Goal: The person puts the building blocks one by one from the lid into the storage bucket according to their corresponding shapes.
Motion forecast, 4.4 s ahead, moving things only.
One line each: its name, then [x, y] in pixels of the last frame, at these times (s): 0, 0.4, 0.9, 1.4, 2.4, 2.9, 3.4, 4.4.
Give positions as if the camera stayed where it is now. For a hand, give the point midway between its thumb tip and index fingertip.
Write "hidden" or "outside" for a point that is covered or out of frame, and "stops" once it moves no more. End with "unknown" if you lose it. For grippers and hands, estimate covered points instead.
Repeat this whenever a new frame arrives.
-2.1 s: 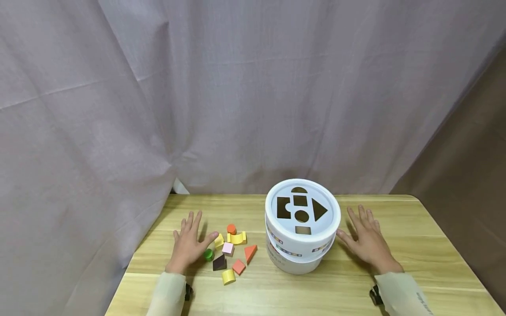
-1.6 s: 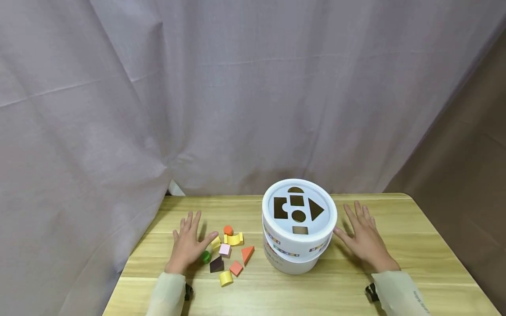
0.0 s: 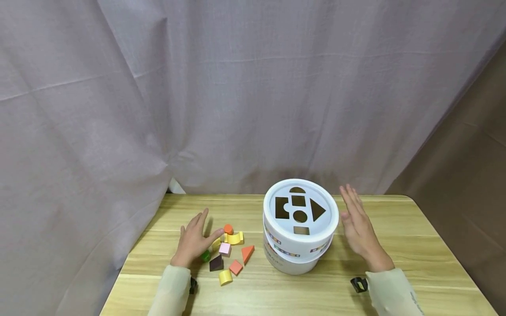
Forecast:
green cylinder block: [206, 256] [206, 256] [206, 256] [206, 256] [204, 253] [204, 242] [211, 226] [250, 204]
left hand: [224, 219] [222, 222] [219, 228] [218, 239] [219, 251] [218, 240] [225, 225] [265, 204]
right hand: [350, 197] [341, 198] [329, 204] stops

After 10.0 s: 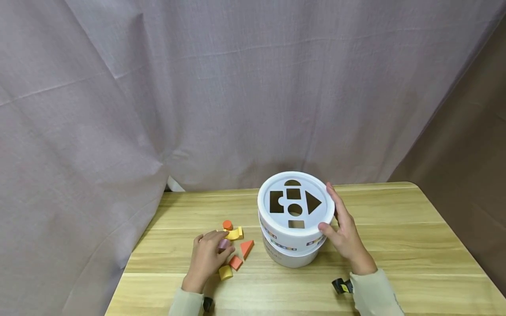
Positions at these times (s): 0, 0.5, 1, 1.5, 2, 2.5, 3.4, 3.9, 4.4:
pink cube block: [225, 244] [225, 244] [224, 245] [225, 246] [226, 247] [226, 243] [227, 234] [231, 217] [236, 209]
left hand: [240, 240] [239, 243] [239, 243] [238, 244] [238, 244] [237, 241] [238, 234] [242, 220] [246, 210]

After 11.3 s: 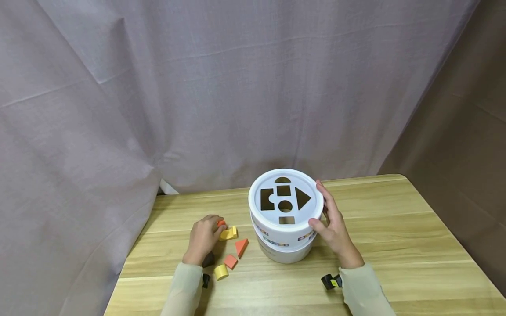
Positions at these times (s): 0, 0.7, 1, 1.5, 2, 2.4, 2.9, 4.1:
orange cylinder block: [221, 224] [221, 225] [222, 225] [222, 222] [221, 214] [221, 209] hidden hidden
left hand: [234, 222] [235, 223] [236, 223] [237, 220] [237, 211] [237, 205] [241, 196] [255, 179]

